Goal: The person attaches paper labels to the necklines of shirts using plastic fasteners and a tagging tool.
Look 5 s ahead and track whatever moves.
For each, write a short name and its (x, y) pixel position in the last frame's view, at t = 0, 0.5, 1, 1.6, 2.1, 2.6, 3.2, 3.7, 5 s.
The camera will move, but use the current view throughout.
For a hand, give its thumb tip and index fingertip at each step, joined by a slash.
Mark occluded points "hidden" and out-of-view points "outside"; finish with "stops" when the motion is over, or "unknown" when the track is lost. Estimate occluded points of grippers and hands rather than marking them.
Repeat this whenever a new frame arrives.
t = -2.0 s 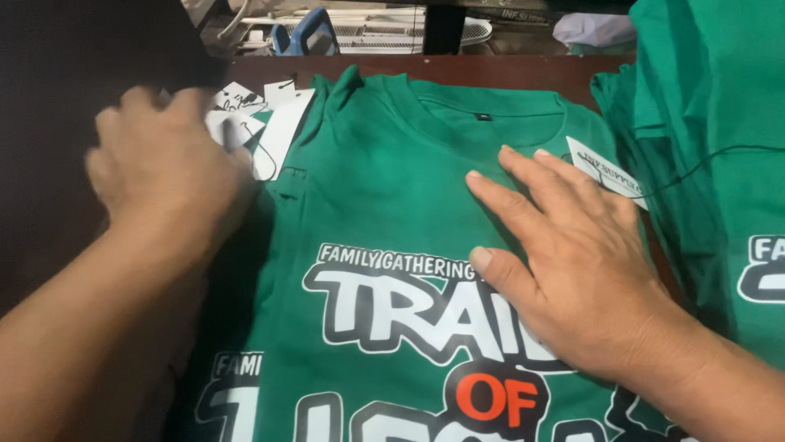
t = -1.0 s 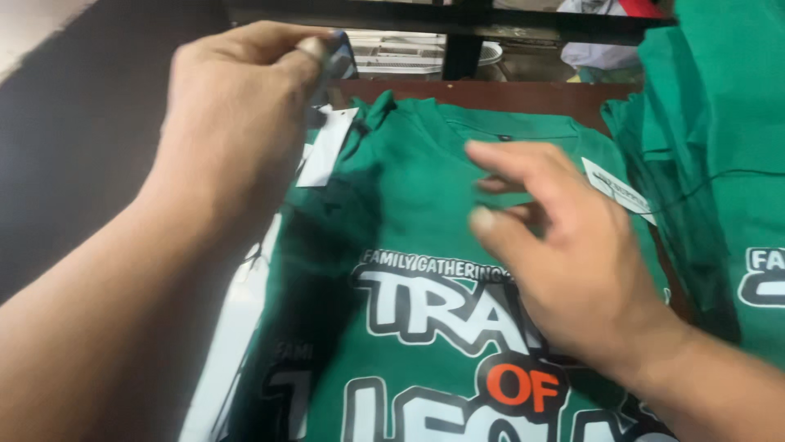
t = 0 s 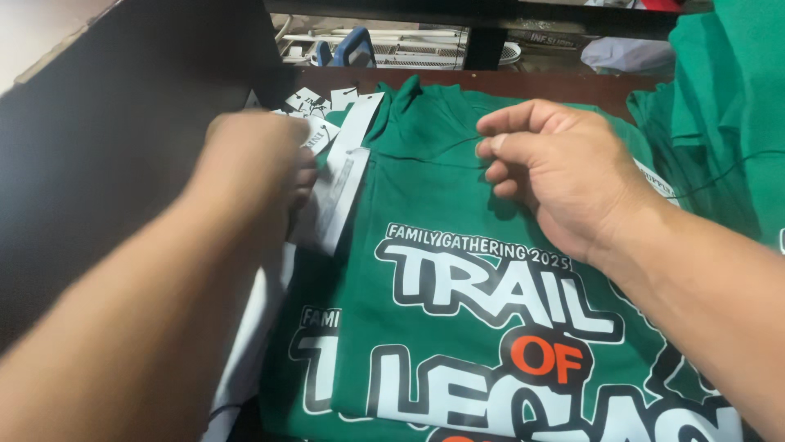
white paper hang tag with black string fastener: (337, 200) (334, 200) (318, 221) (339, 202) (344, 204) (344, 205) (336, 206) (327, 207) (330, 188)
white paper hang tag with black string fastener: (656, 184) (656, 184) (656, 184) (656, 184) (656, 184) (656, 184) (628, 161) (319, 131) (338, 131)
green printed T-shirt: (505, 258) (505, 258) (505, 258) (505, 258) (505, 258) (505, 258) (505, 258) (505, 258) (523, 273)
left hand: (303, 134)/(301, 124) (489, 159)/(482, 149) (436, 156)/(431, 147) (512, 166)/(507, 173) (480, 141)/(476, 153) (479, 143)/(478, 157) (484, 149)/(481, 162) (486, 175)/(485, 174) (488, 108)/(482, 113)
right hand: (489, 149)/(484, 131) (478, 154)/(494, 142) (495, 164)/(499, 162) (511, 148)/(528, 147) (503, 174)/(493, 165) (632, 230)/(671, 170) (628, 164)/(673, 134) (302, 27)/(250, 28) (529, 117)/(531, 120)

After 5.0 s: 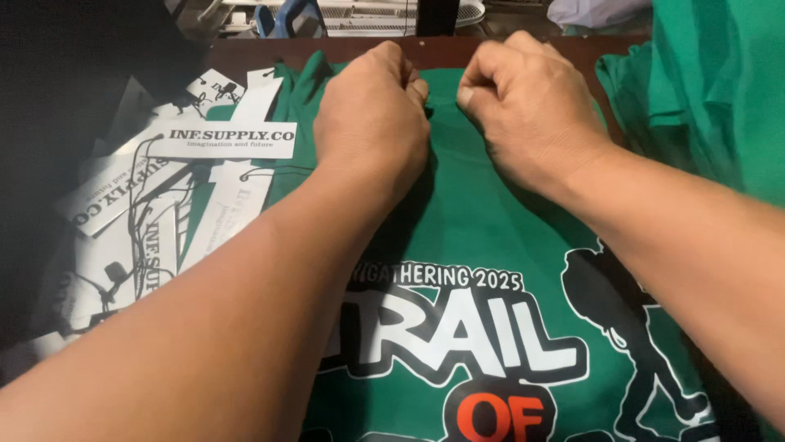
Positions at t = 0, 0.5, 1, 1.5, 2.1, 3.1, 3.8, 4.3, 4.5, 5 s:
white paper hang tag with black string fastener: (233, 209) (237, 212) (228, 204) (230, 212) (233, 203) (227, 189) (234, 196) stops
left hand: (418, 85)/(411, 92) (411, 88)/(408, 96) (417, 84)/(413, 95) (446, 89)/(438, 94) (440, 76)/(438, 90) (439, 73)/(434, 87) (439, 75)/(437, 90) (441, 68)/(436, 87) stops
right hand: (467, 93)/(470, 96) (470, 89)/(479, 101) (468, 88)/(469, 104) (478, 74)/(482, 88) (478, 89)/(477, 94) (475, 84)/(474, 91) stops

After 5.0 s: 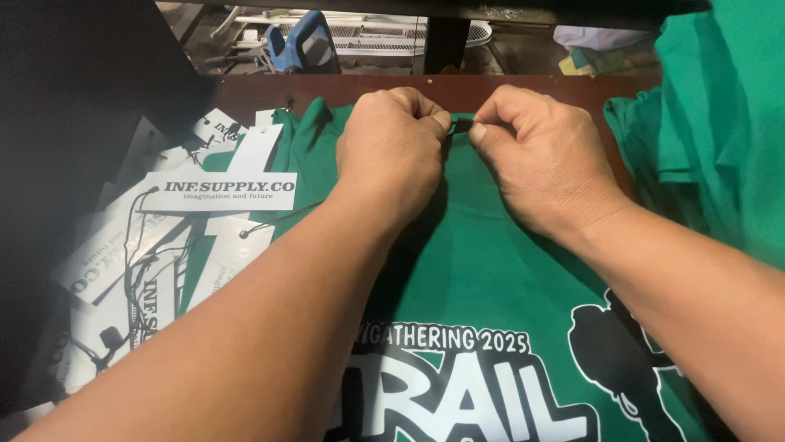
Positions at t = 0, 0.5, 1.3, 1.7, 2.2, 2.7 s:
white paper hang tag with black string fastener: (229, 253) (231, 245) (229, 234) stops
left hand: (444, 117)/(441, 135) (454, 123)/(444, 136) (428, 126)/(431, 127) (445, 130)/(441, 136) (450, 125)/(444, 138) (471, 128)/(459, 130)
right hand: (480, 129)/(476, 137) (477, 129)/(475, 139) (480, 131)/(476, 141) (479, 131)/(476, 141) (491, 147)/(479, 132) (484, 134)/(482, 142)

